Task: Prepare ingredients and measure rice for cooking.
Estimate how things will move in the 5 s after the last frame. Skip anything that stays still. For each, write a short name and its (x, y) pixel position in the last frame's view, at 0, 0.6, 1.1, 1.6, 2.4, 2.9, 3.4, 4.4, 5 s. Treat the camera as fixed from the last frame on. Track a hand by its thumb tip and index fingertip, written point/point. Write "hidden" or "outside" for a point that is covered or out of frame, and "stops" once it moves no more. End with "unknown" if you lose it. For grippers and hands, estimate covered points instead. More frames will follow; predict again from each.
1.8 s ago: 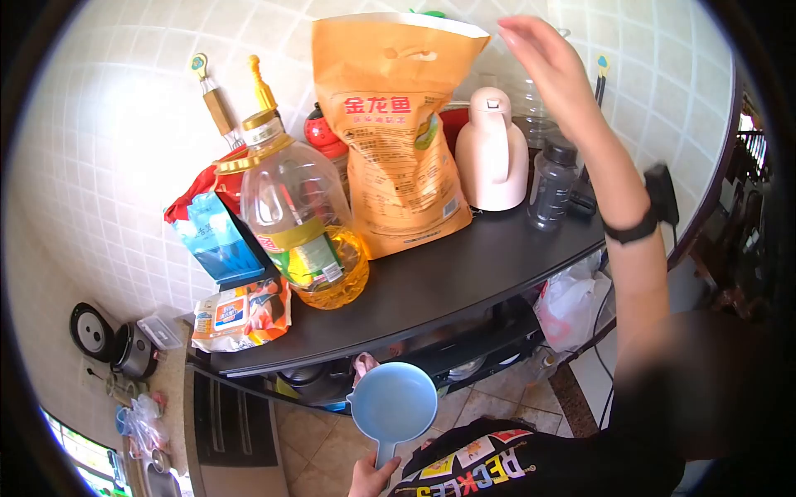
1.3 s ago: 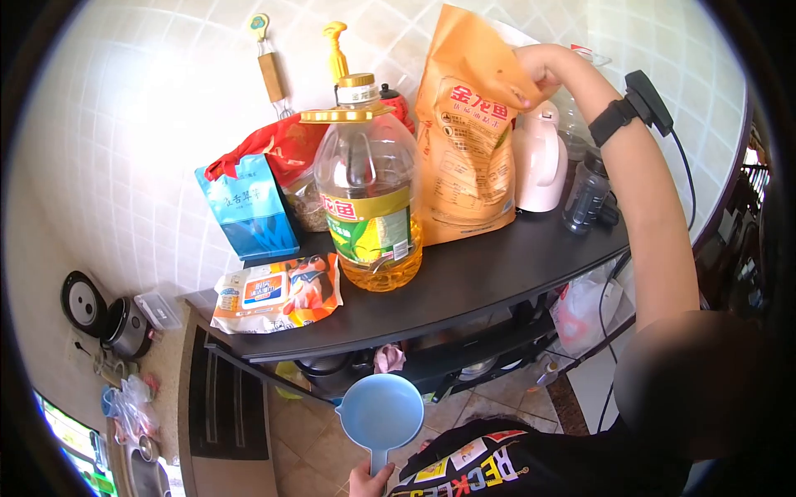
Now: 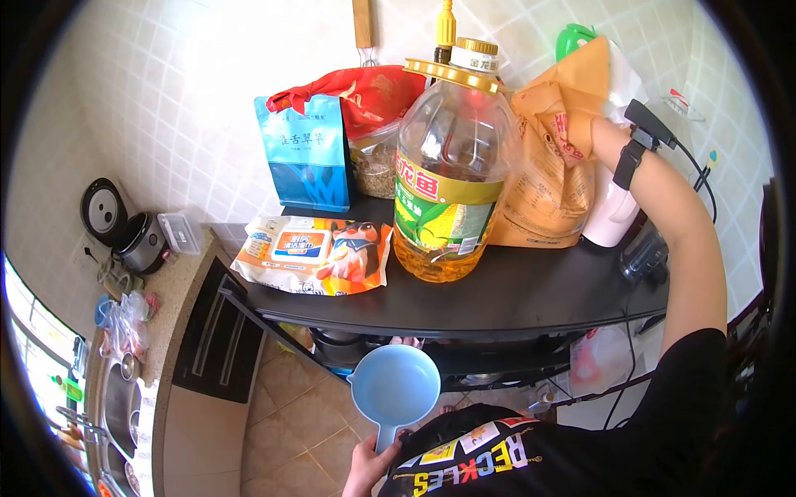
light blue plastic water ladle: (396, 386) (387, 397) (376, 425) (402, 467) hidden hidden hidden hidden hidden
orange rice bag: (553, 155) (551, 161) (541, 167) (584, 215) stops
left hand: (398, 439)/(393, 441) (392, 450)/(387, 442) (384, 478)/(379, 471) outside unknown
right hand: (561, 143)/(556, 137) (596, 54)/(579, 65) (582, 42)/(577, 45) (695, 62)/(686, 54) unknown

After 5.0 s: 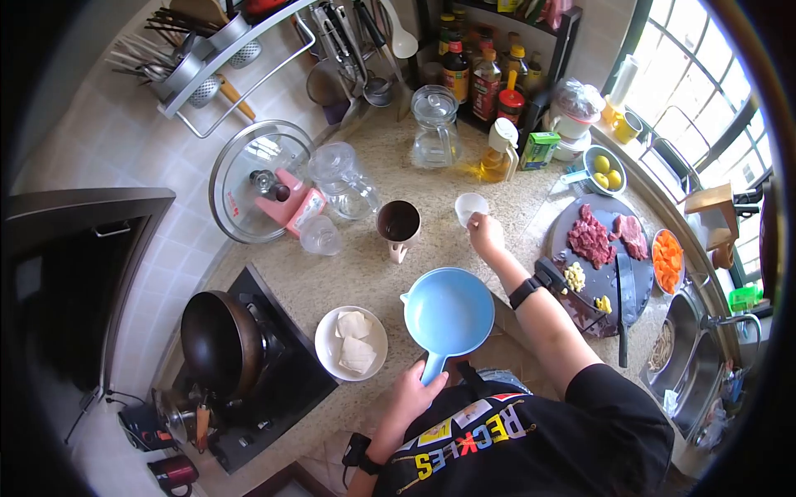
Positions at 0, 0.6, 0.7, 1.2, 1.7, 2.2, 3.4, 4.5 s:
light blue plastic water ladle: (449, 313) (455, 381) (448, 408) outside outside hidden hidden hidden
clear plastic measuring cup: (471, 210) (490, 363) (473, 419) outside hidden hidden hidden hidden
left hand: (445, 372)/(434, 371) (435, 428)/(426, 420) (427, 448)/(419, 439) outside outside unknown
right hand: (471, 222)/(472, 217) (509, 373)/(501, 357) (492, 424)/(484, 415) outside unknown

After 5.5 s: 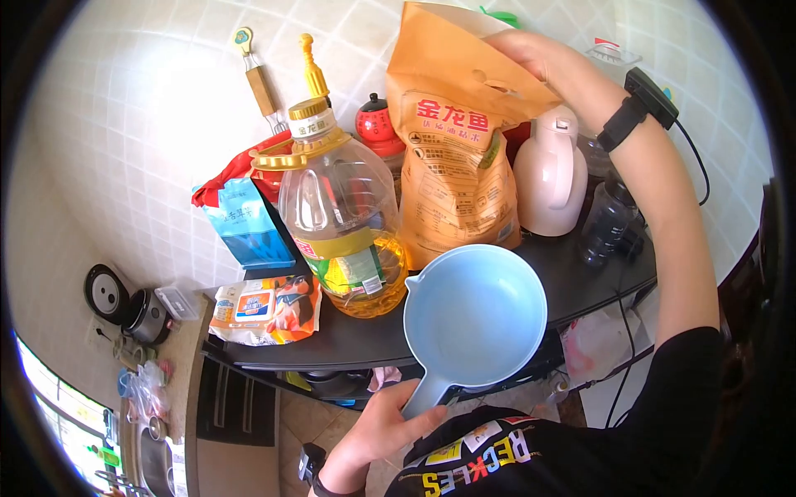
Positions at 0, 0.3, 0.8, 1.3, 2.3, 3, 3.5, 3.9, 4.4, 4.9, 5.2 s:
light blue plastic water ladle: (475, 317) (488, 319) (511, 327) (520, 344) (498, 336) (464, 349) (451, 342) (452, 337) (465, 338) (467, 333) (471, 323)
clear plastic measuring cup: hidden (494, 29) (561, 46) (548, 283) (518, 298) hidden hidden hidden hidden hidden hidden
orange rice bag: (458, 139) (460, 150) (460, 150) (460, 150) (460, 150) (460, 150) (458, 153) (460, 160) (457, 149) (456, 141) (458, 140)
left hand: (442, 409)/(436, 403) (449, 406)/(442, 401) (459, 412)/(452, 406) (469, 418)/(461, 413) (454, 415)/(446, 412) (416, 432)/(420, 415) (410, 430)/(414, 409) (415, 423)/(418, 407) (425, 425)/(425, 410) (425, 423)/(424, 408) (427, 416)/(424, 408)
right hand: (468, 46)/(456, 56) (498, 22)/(484, 36) (564, 5)/(539, 21) (558, 253)/(546, 258) (537, 281)/(522, 262) (478, 7)/(479, 14) (454, 141)/(449, 137) (460, 162)/(450, 159) (449, 120)/(445, 118) (452, 61)/(448, 72) (476, 36)/(469, 48)

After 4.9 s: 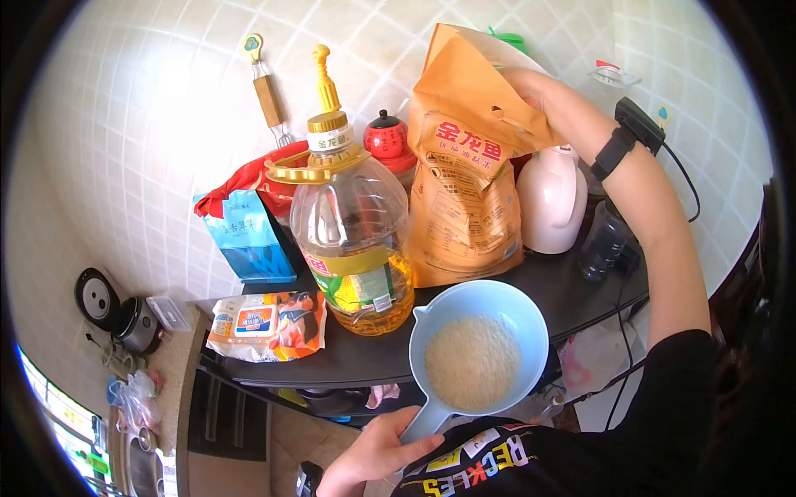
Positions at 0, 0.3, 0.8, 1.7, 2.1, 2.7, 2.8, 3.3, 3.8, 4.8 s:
light blue plastic water ladle: (478, 349) (483, 339) (505, 333) (535, 344) (534, 361) (523, 355) (521, 354) (523, 354) (510, 345) (467, 350)
clear plastic measuring cup: hidden hidden (515, 51) (593, 183) (541, 339) (528, 339) (529, 338) (542, 310) (590, 71) hidden
orange rice bag: (469, 162) (472, 160) (476, 181) (476, 181) (476, 181) (476, 181) (476, 181) (476, 181) (476, 181) (468, 185)
left hand: (440, 437)/(436, 424) (443, 431)/(438, 423) (458, 416)/(454, 409) (487, 419)/(481, 414) (488, 430)/(477, 429) unknown
right hand: (465, 82)/(459, 92) (488, 57)/(480, 70) (517, 46)/(506, 55) (599, 142)/(581, 155) (547, 323)/(548, 306) (541, 358)/(531, 333) (540, 356)/(531, 333) (559, 295)/(544, 282) (623, 45)/(592, 45) (449, 177)/(446, 179)

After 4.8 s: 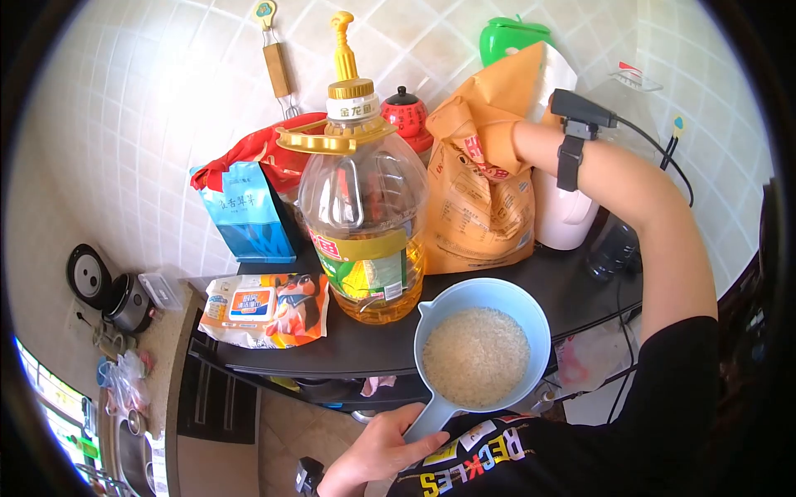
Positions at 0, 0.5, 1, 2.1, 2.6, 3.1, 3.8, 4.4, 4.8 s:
light blue plastic water ladle: (481, 345) (490, 348) (499, 354) (548, 351) (536, 360) (534, 361) (534, 355) (517, 360) (499, 368)
clear plastic measuring cup: hidden hidden hidden (582, 308) (564, 308) (560, 312) (571, 281) (619, 45) hidden
orange rice bag: (488, 171) (494, 159) (493, 151) (505, 169) stops
left hand: (445, 434)/(438, 422) (452, 433)/(445, 422) (459, 440)/(451, 429) (498, 424)/(485, 422) (492, 438)/(480, 431) (487, 436)/(480, 429) (486, 432)/(476, 426) (468, 442)/(457, 438) (459, 455)/(448, 450)
right hand: (466, 162)/(462, 164) (480, 134)/(473, 139) (513, 46)/(501, 55) (588, 285)/(583, 280) (568, 300)/(567, 275) (565, 303)/(563, 281) (583, 249)/(563, 259) (635, 18)/(611, 24) (531, 18)/(535, 40)

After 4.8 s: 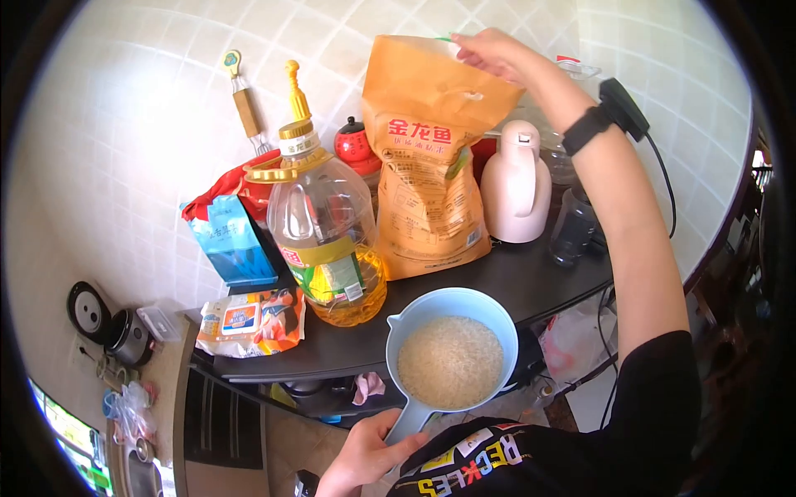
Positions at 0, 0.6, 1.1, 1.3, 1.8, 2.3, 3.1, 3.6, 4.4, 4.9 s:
light blue plastic water ladle: (451, 350) (433, 378) outside outside hidden hidden outside outside outside outside
left hand: (425, 434)/(417, 431) (448, 460)/(437, 455) outside outside unknown
right hand: (447, 37)/(456, 56) (429, 360)/(437, 348) outside outside unknown

